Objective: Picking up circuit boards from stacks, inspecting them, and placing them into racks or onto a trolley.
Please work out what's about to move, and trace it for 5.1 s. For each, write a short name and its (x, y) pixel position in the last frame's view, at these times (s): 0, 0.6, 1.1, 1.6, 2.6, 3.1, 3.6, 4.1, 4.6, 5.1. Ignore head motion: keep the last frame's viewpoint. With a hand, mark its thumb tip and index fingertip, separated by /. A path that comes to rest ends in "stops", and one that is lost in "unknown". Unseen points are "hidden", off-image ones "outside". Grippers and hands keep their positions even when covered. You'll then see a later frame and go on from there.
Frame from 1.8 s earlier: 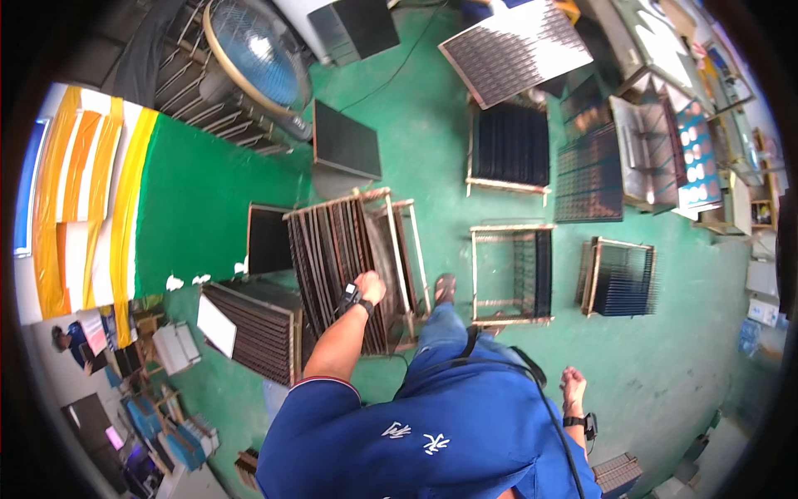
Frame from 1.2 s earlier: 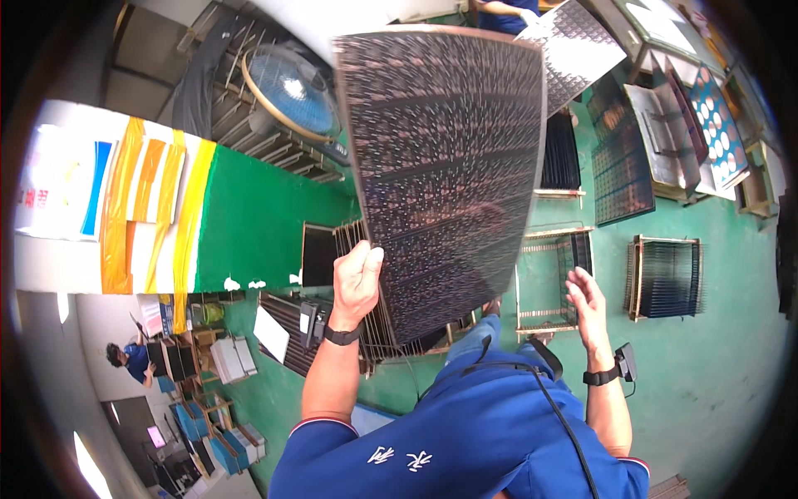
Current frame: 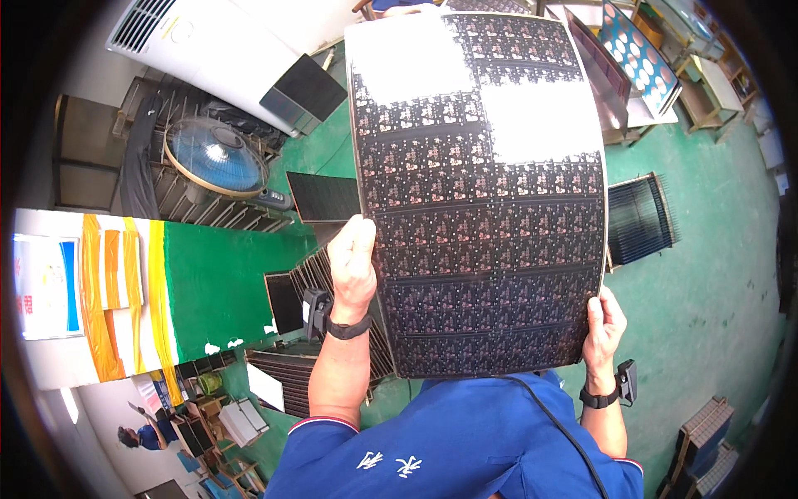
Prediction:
large black circuit board with copper pattern: (481, 200) (477, 204) (470, 230) (475, 231) (484, 236) (484, 241) (467, 234) (463, 234) (467, 241) (469, 241)
left hand: (370, 224)/(371, 243) (375, 224)/(385, 226) (366, 202)/(383, 205) (371, 207)/(388, 205) (378, 209)/(394, 208) (373, 206)/(390, 206) (346, 201)/(367, 199) (336, 205)/(356, 204) (337, 210)/(356, 209) (336, 213)/(354, 210)
right hand: (593, 300)/(589, 285) (589, 298)/(584, 282) (575, 298)/(570, 272) (576, 302)/(573, 272) (571, 309)/(575, 277) (572, 307)/(572, 278) (564, 319)/(562, 287) (559, 327)/(560, 289) (571, 322)/(561, 290) (574, 324)/(562, 292)

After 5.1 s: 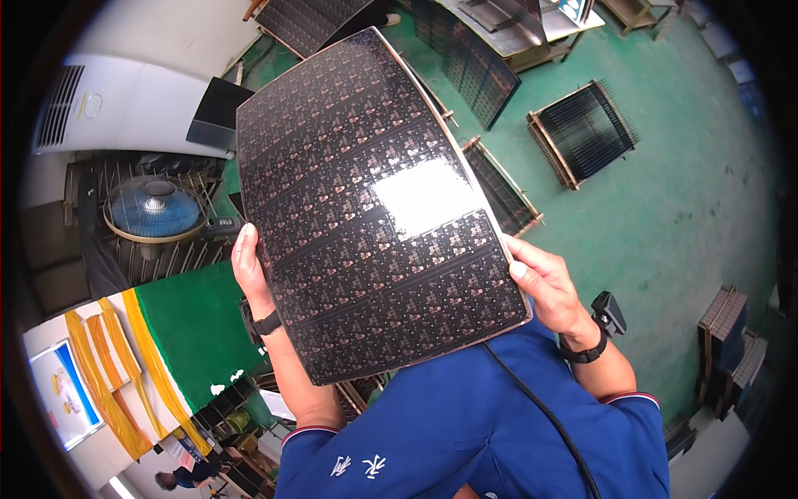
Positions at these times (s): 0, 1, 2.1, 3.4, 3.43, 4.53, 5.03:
large black circuit board with copper pattern: (370, 210) (367, 203) (311, 171) (270, 145) (268, 144) (259, 147) (272, 152)
left hand: (249, 227)/(264, 218) (251, 237)/(256, 223) (225, 252)/(235, 230) (208, 284)/(214, 265) (205, 287)/(213, 266) (198, 298)/(205, 267) (207, 286)/(213, 261)
right hand: (515, 267)/(492, 234) (516, 270)/(489, 233) (504, 274)/(488, 238) (503, 268)/(492, 248) (502, 267)/(491, 249) stops

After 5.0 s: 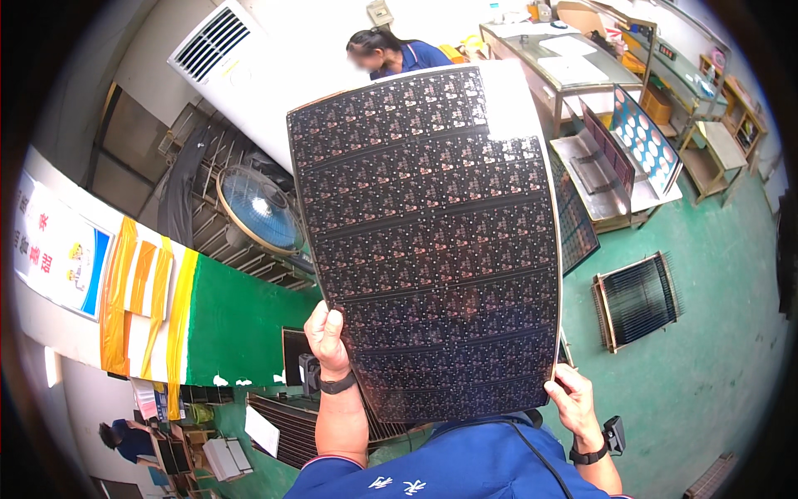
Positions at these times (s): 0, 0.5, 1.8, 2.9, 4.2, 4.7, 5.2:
large black circuit board with copper pattern: (434, 247) (511, 241) (523, 311) (505, 305) (372, 372) (377, 369) (376, 368)
left hand: (334, 312)/(343, 296) (452, 314)/(443, 315) (364, 289)/(360, 274) (392, 306)/(380, 296) (371, 404)/(366, 409) (374, 398)/(369, 402) (374, 398)/(369, 403)
right hand: (546, 386)/(544, 374) (548, 371)/(564, 337) (550, 404)/(553, 368) (534, 406)/(535, 404) (556, 376)/(557, 364) (563, 379)/(564, 367) (564, 377)/(565, 367)

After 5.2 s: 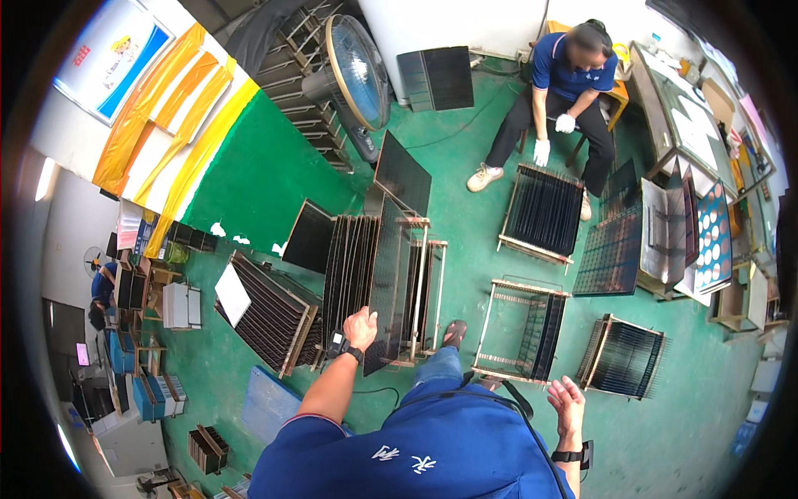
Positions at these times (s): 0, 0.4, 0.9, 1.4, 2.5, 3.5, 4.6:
left hand: (375, 315)/(366, 317) (377, 313)/(370, 313) (400, 335)/(397, 334) (405, 341)/(407, 340) (375, 371)/(377, 369) (384, 374)/(386, 374) (413, 333)/(416, 336)
right hand: (560, 388)/(563, 379) (563, 388)/(566, 379) (554, 420)/(556, 415) (530, 424)/(535, 420) (581, 389)/(583, 383) (560, 388)/(565, 382) (527, 426)/(531, 422)

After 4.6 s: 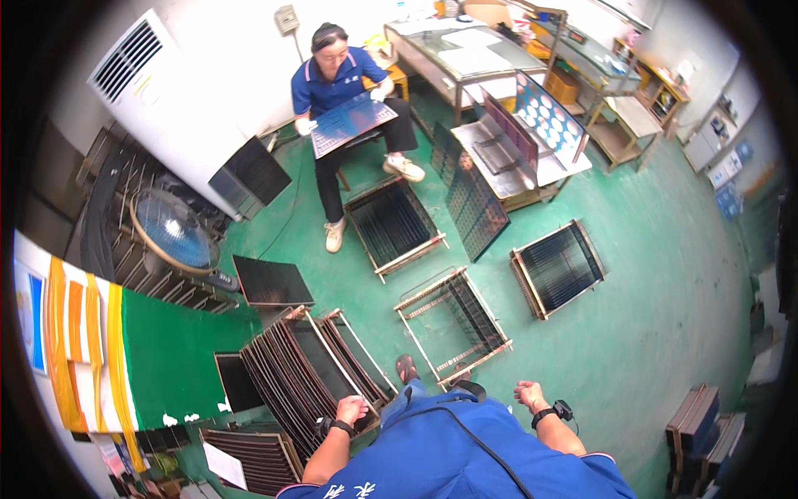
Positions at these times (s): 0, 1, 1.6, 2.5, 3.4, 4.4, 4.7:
left hand: (360, 400)/(365, 400) (303, 407)/(301, 406) (303, 398)/(305, 400) (306, 398)/(308, 402) (297, 398)/(301, 406) (300, 405)/(300, 410) (303, 403)/(302, 406)
right hand: (516, 390)/(517, 383) (536, 360)/(538, 352) (533, 373)/(538, 366) (526, 375)/(532, 366) (513, 383)/(517, 375) (518, 393)/(522, 386) (511, 379)/(514, 371)

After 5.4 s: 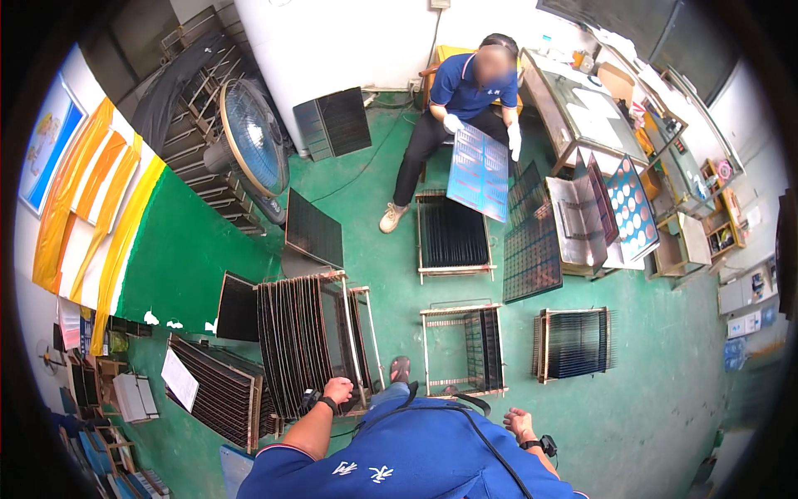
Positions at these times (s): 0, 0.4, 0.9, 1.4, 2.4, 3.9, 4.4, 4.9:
left hand: (351, 385)/(353, 386) (357, 380)/(359, 381) (355, 384)/(356, 390) (358, 385)/(359, 386) (363, 383)/(363, 388) (235, 348)/(224, 344) (240, 345)/(225, 338) (238, 345)/(224, 335)
right hand: (506, 417)/(509, 409) (508, 420)/(512, 413) (516, 412)/(516, 406) (512, 414)/(514, 408) (518, 414)/(519, 408) outside outside outside

